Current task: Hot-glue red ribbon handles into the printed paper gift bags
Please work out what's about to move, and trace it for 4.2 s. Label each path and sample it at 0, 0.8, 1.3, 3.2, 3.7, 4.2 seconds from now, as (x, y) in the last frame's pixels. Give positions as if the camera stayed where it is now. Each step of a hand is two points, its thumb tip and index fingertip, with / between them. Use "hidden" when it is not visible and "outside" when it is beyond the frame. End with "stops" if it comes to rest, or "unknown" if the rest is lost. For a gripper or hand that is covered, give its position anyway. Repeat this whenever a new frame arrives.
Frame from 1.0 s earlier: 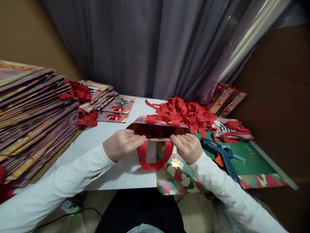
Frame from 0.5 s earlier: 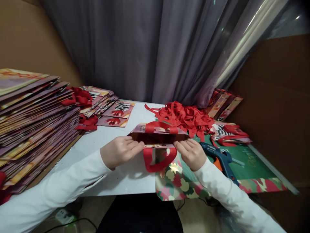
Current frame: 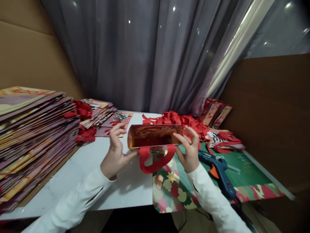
printed gift bag with red handles: (155, 139) (151, 162) (150, 179) (143, 144) (150, 150) (144, 142)
left hand: (139, 147)/(129, 129) (145, 150)/(146, 140) (147, 147)/(144, 149) (127, 147)/(129, 139) (130, 165)/(134, 150) (116, 162)/(119, 146)
right hand: (176, 145)/(175, 136) (163, 151)/(170, 134) (164, 152)/(161, 148) (155, 176)/(163, 152) (159, 167)/(160, 163) (151, 157)/(155, 158)

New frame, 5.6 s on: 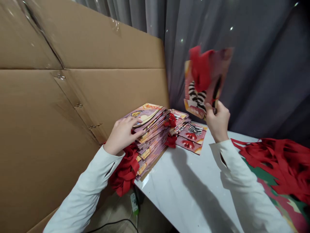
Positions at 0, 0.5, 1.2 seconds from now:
printed gift bag with red handles: (206, 83) (148, 104) (134, 116)
left hand: (144, 129)/(142, 123) (138, 127)/(130, 116) (146, 135)/(141, 119)
right hand: (207, 104)/(204, 107) (164, 95)/(159, 97) (192, 136)/(192, 129)

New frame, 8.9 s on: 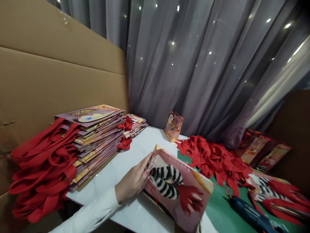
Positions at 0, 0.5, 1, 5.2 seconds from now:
printed gift bag without handles: (175, 188) (162, 159) (157, 130) (158, 112)
left hand: (148, 169)/(152, 153) (138, 146)/(142, 145) (143, 144)/(145, 143) (131, 135)/(139, 134)

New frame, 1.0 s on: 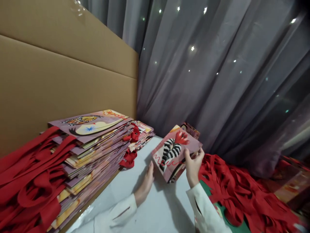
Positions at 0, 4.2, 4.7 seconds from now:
printed gift bag without handles: (175, 153) (178, 127) (178, 127)
printed gift bag without handles: hidden (170, 159) (169, 139)
left hand: (152, 163)/(153, 160) (139, 151)/(148, 149) (147, 162)/(151, 165)
right hand: (187, 148)/(197, 145) (199, 188)/(195, 172) (165, 147)/(176, 144)

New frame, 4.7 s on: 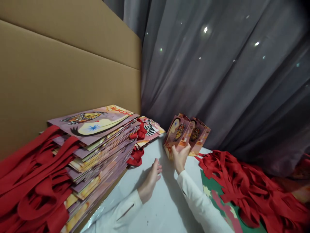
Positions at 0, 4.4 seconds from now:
printed gift bag without handles: (178, 135) (188, 131)
right hand: (174, 144)/(185, 140) (249, 198)/(229, 189)

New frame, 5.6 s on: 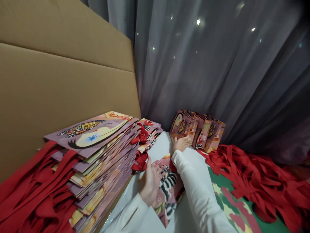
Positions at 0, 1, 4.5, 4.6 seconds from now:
printed gift bag without handles: (181, 127) (188, 125) stops
printed gift bag without handles: (167, 189) (168, 199) (177, 144) (173, 139)
left hand: (149, 158)/(160, 160) (170, 168)/(168, 168) (166, 163)/(165, 159) (165, 163)/(162, 160)
right hand: (176, 136)/(188, 136) (183, 178)/(184, 176) (174, 164)/(183, 156) (171, 154)/(179, 147)

